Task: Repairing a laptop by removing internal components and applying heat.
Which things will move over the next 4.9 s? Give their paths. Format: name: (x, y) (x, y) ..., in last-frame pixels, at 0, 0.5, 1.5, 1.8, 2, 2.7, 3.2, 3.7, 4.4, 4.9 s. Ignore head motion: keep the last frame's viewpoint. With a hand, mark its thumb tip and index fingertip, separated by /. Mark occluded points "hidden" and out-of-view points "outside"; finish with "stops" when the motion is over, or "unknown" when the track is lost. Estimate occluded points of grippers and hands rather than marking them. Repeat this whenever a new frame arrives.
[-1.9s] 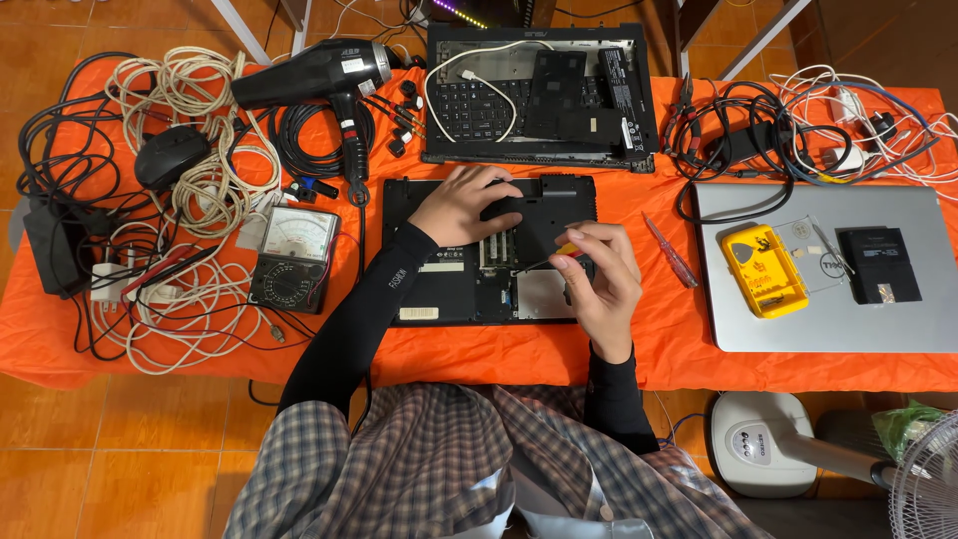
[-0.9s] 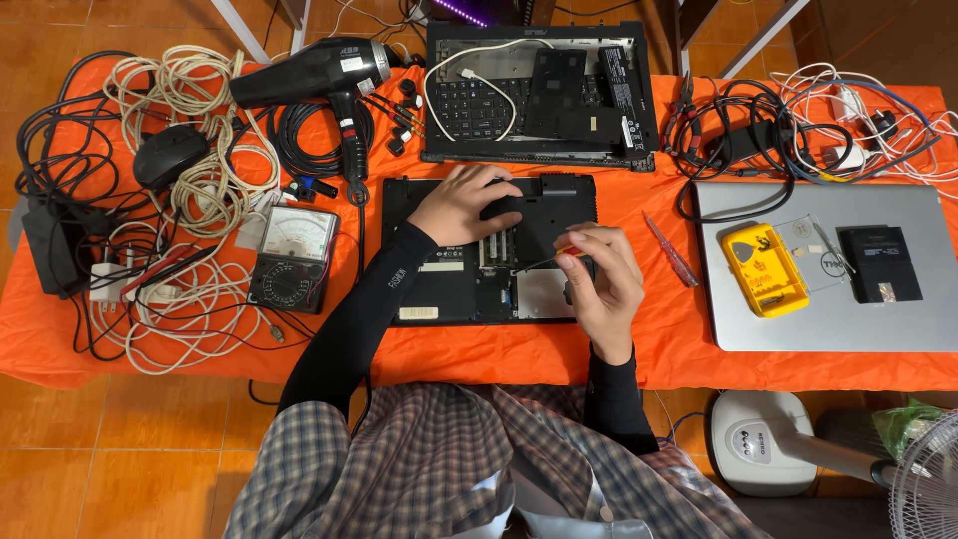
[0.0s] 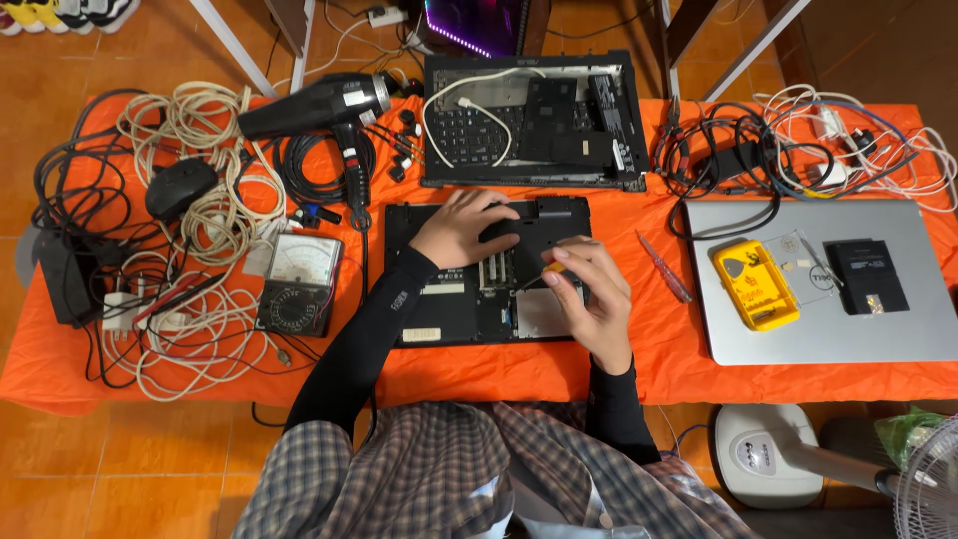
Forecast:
yellow and red handled screwdriver: (542, 274) (535, 273) (538, 268) (540, 269) (542, 272) (553, 269) (595, 260) (751, 287) (874, 362) (875, 364)
right hand: (544, 274)/(551, 250) (537, 272)/(546, 248) (539, 272)/(543, 239) (538, 272)/(547, 240) (538, 276)/(548, 239) (558, 268)/(571, 236) (620, 252)/(649, 232) (805, 292)/(855, 286) (942, 392)/outside (940, 389)/outside

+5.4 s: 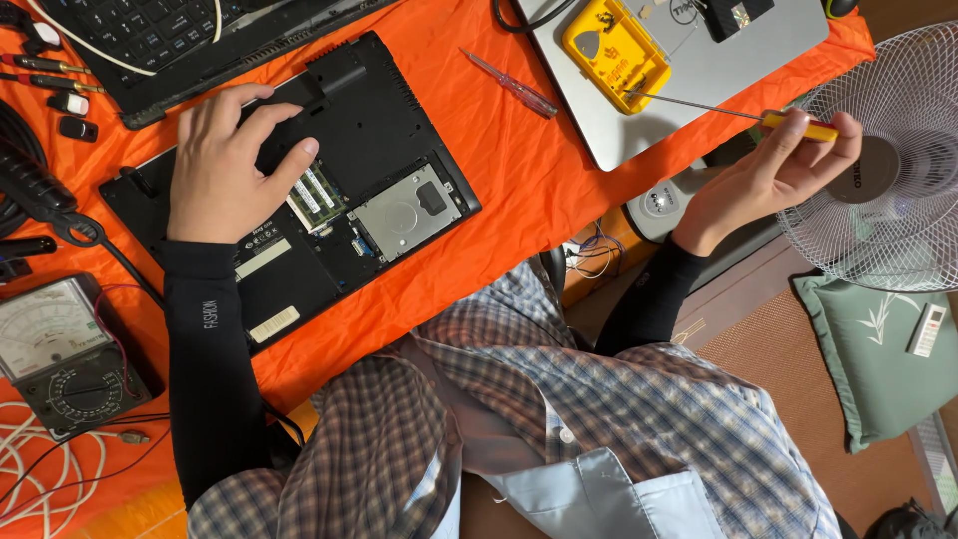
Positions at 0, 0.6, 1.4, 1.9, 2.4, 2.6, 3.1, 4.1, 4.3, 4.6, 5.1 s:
yellow and red handled screwdriver: (741, 114) (737, 111) (737, 115) (736, 115) (743, 118) (748, 119) (738, 108) (700, 112) (618, 120) (475, 138) (418, 141)
left hand: (312, 148)/(287, 121) (313, 148)/(289, 122) (313, 151)/(290, 121) (313, 152)/(291, 123) (313, 152)/(291, 125) (314, 152)/(292, 125) (317, 153)/(293, 125) (289, 154)/(275, 132) (281, 159)/(268, 139) (281, 162)/(267, 141) (278, 172)/(260, 139)
right hand: (802, 121)/(836, 118) (791, 117)/(825, 117) (794, 124)/(829, 125) (794, 121)/(825, 119) (798, 125)/(833, 122) (804, 127)/(838, 126) (793, 115)/(826, 112) (758, 130)/(781, 124) (646, 131)/(677, 150) (504, 171)/(524, 190) (428, 152)/(415, 137)

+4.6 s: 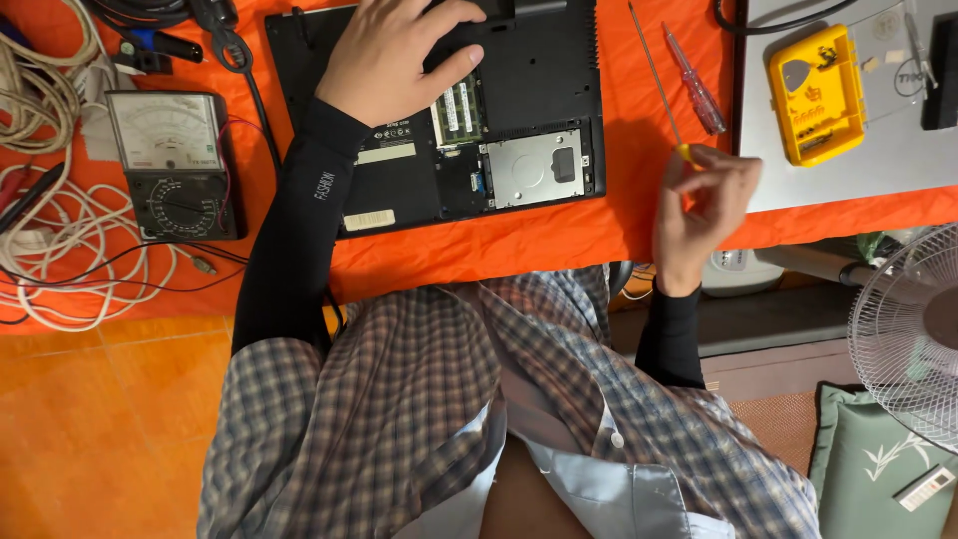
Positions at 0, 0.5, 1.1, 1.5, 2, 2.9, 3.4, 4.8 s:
yellow and red handled screwdriver: (669, 114) (616, 84) hidden hidden hidden hidden hidden (627, 74)
left hand: (468, 53)/(464, 24) (466, 62)/(462, 19) (442, 63)/(443, 24) (458, 60)/(461, 11) (463, 63)/(464, 32) (455, 68)/(457, 25) (451, 57)/(446, 15) (513, 186)/(470, 85)
right hand: (679, 161)/(690, 190) (619, 107)/(619, 86) (512, 9)/outside outside outside outside outside (675, 46)/(690, 24)

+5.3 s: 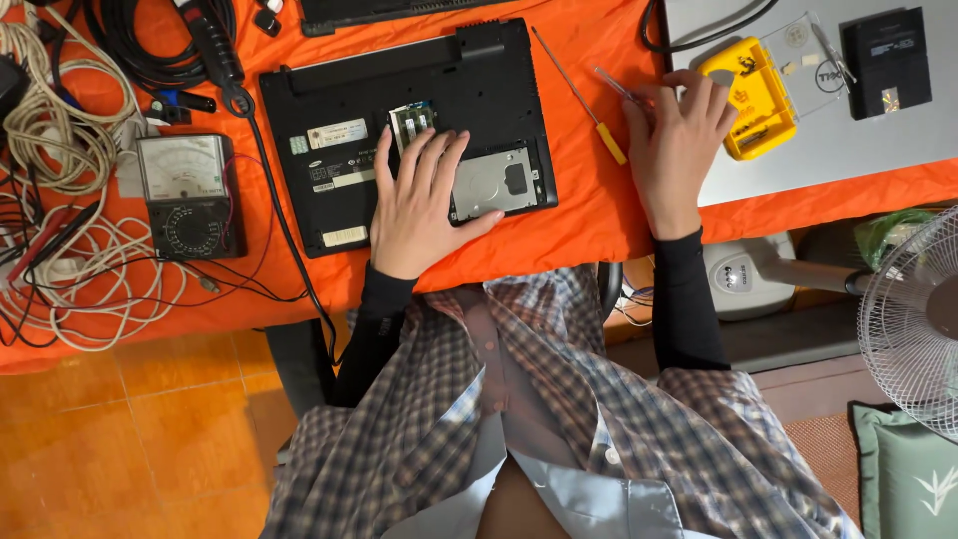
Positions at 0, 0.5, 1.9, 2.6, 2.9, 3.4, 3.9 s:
clear red tester screwdriver: (626, 93) (582, 151) (612, 159) (598, 164) (597, 158) (598, 156) (621, 149)
left hand: (500, 211)/(456, 133) (522, 207)/(484, 141) (525, 210)/(499, 157) (523, 209)/(497, 158) (523, 210)/(496, 157) (530, 222)/(491, 147) (529, 226)/(487, 151)
right hand: (634, 104)/(646, 96) (583, 163)/(596, 150) (624, 163)/(634, 150) (603, 164)/(615, 157) (611, 146)/(609, 151) (623, 145)/(612, 147) (647, 152)/(650, 147)

